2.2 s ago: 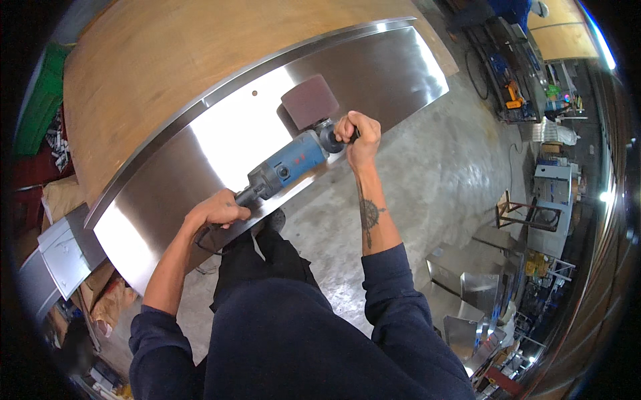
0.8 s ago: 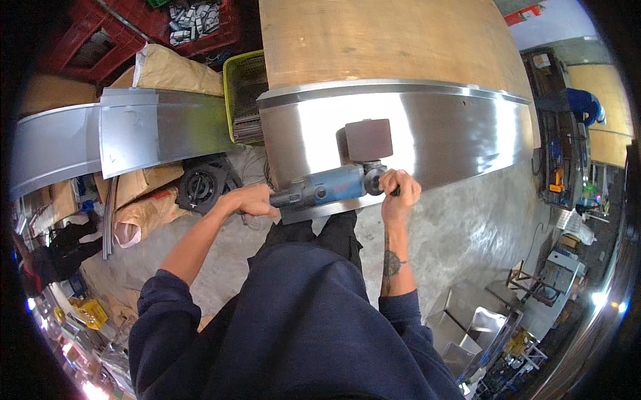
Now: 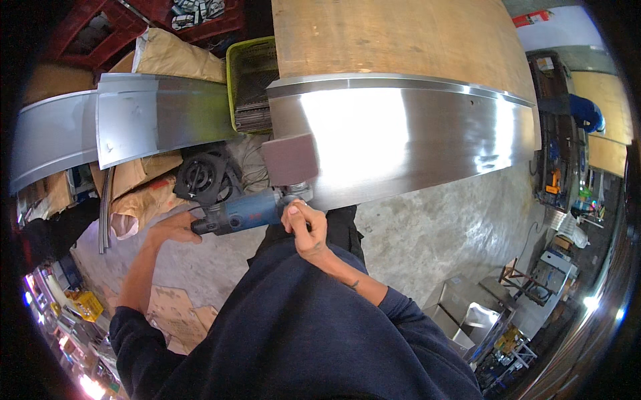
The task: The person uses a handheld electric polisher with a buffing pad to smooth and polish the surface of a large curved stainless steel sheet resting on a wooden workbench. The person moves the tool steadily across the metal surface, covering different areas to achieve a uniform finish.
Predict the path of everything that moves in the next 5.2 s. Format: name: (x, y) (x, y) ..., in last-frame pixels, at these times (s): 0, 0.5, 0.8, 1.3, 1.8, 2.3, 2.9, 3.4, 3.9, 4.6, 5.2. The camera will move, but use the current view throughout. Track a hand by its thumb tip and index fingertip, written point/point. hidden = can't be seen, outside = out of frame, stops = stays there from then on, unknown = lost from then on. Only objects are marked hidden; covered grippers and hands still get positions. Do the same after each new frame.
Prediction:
blue electric polisher with maroon buffing drum: (258, 208) (244, 201) (255, 191) (318, 176) (389, 165) (442, 160) (468, 149) (487, 144) (496, 143) (519, 136) (532, 132)
left hand: (197, 243)/(192, 234) (186, 239)/(181, 234) (194, 227)/(187, 224) (237, 211)/(227, 208) (307, 194)/(297, 192) (376, 181)/(370, 178) (426, 173)/(416, 171) (454, 167)/(444, 163) (473, 165)/(462, 162) (504, 151)/(496, 147) (517, 144)/(508, 141)
right hand: (292, 207)/(292, 225) (264, 202)/(276, 220) (284, 188)/(291, 209) (360, 169)/(359, 192) (433, 154)/(427, 173) (477, 149)/(471, 165) (497, 148)/(494, 162) (512, 145)/(509, 157) (522, 142)/(522, 153) (539, 137)/(537, 146) (550, 137)/(548, 144)

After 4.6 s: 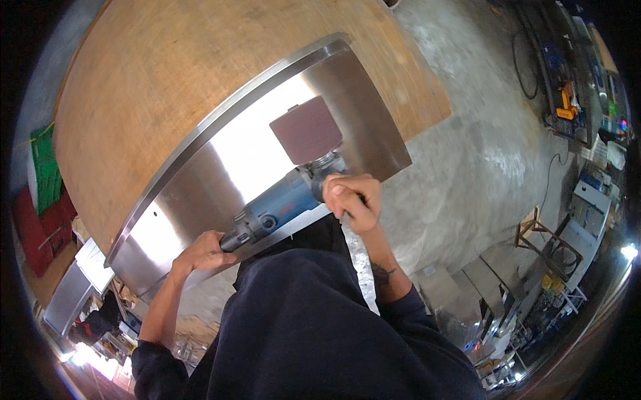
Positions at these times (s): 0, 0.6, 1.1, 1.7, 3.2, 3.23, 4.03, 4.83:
blue electric polisher with maroon buffing drum: (288, 196) (346, 153) (319, 169) (254, 215) (262, 294) (261, 295) (215, 340) (175, 347)
left hand: (232, 259)/(222, 255) (281, 221)/(263, 219) (264, 231)/(247, 230) (217, 262)/(220, 235) (228, 305)/(218, 310) (228, 306)/(217, 311) (200, 336)/(194, 336) (172, 344)/(168, 338)
right hand: (335, 188)/(339, 209) (435, 133)/(429, 157) (413, 144)/(408, 171) (317, 201)/(322, 222) (325, 280)/(328, 289) (324, 283)/(326, 292) (245, 358)/(254, 357) (182, 372)/(192, 374)

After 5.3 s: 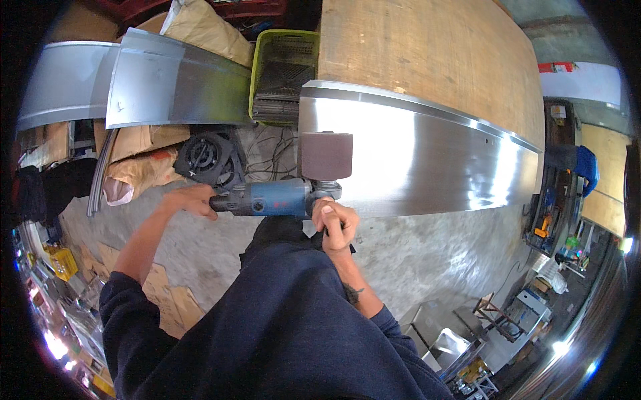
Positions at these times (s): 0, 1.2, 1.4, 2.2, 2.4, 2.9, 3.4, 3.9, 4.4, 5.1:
blue electric polisher with maroon buffing drum: (282, 198) (325, 177) (346, 173) (436, 178) (451, 180) (475, 182) (497, 183) (511, 183) (525, 181) (531, 178)
left hand: (212, 220)/(208, 209) (238, 198)/(229, 193) (258, 195)/(249, 191) (369, 187)/(363, 182) (390, 188)/(386, 182) (431, 192)/(426, 187) (465, 192)/(460, 187) (487, 192)/(481, 188) (506, 188)/(500, 185) (518, 184)/(505, 174)
right hand: (327, 206)/(321, 226) (377, 177)/(366, 200) (396, 171)/(386, 193) (473, 174)/(464, 187) (484, 177)/(477, 190) (500, 184)/(495, 196) (518, 187)/(513, 197) (530, 188)/(526, 196) (542, 186)/(538, 193) (547, 184)/(543, 190)

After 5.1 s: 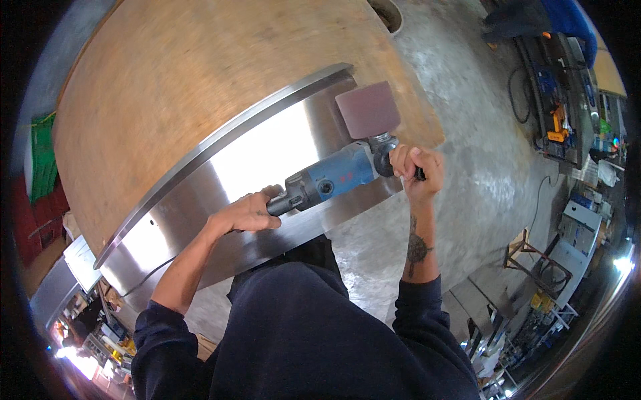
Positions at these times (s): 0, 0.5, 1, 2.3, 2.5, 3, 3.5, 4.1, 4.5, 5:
blue electric polisher with maroon buffing drum: (344, 170) (328, 167) (302, 180) (241, 226) (241, 232) (243, 241) (237, 256) (215, 280) (184, 289) (165, 297)
left hand: (275, 226)/(276, 195) (265, 225)/(271, 196) (248, 233)/(252, 215) (211, 254)/(209, 246) (212, 256)/(206, 255) (214, 261)/(208, 264) (208, 277)/(203, 277) (193, 292)/(190, 293) (175, 298)/(171, 299) (161, 303)/(157, 304)
right hand: (418, 151)/(412, 174) (400, 140)/(399, 166) (371, 156)/(371, 180) (293, 212)/(299, 232) (297, 213)/(303, 233) (307, 210)/(315, 231) (297, 230)/(305, 249) (262, 272)/(271, 285) (213, 287)/(225, 299) (177, 298)/(191, 305)

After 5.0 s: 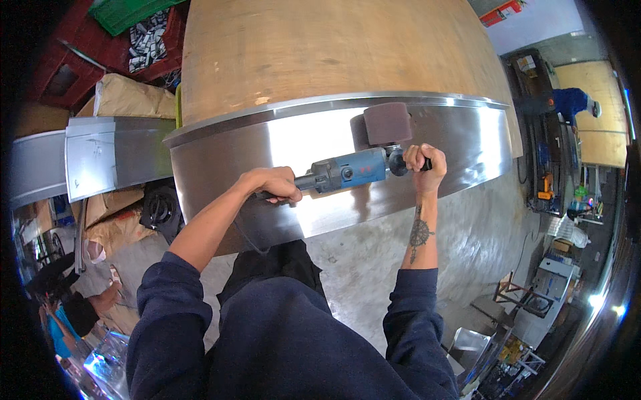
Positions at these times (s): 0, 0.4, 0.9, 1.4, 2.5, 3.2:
blue electric polisher with maroon buffing drum: (362, 168) (341, 175) (296, 186) (232, 202) (164, 219) (134, 270)
left hand: (292, 201)/(283, 201) (270, 208)/(260, 209) (234, 221)/(223, 220) (188, 231)/(178, 228) (136, 240)/(136, 236) (137, 304)/(136, 291)
right hand: (429, 148)/(422, 166) (408, 153)/(402, 173) (369, 164)/(364, 185) (294, 182)/(293, 205) (176, 213)/(179, 232) (116, 247)/(125, 261)

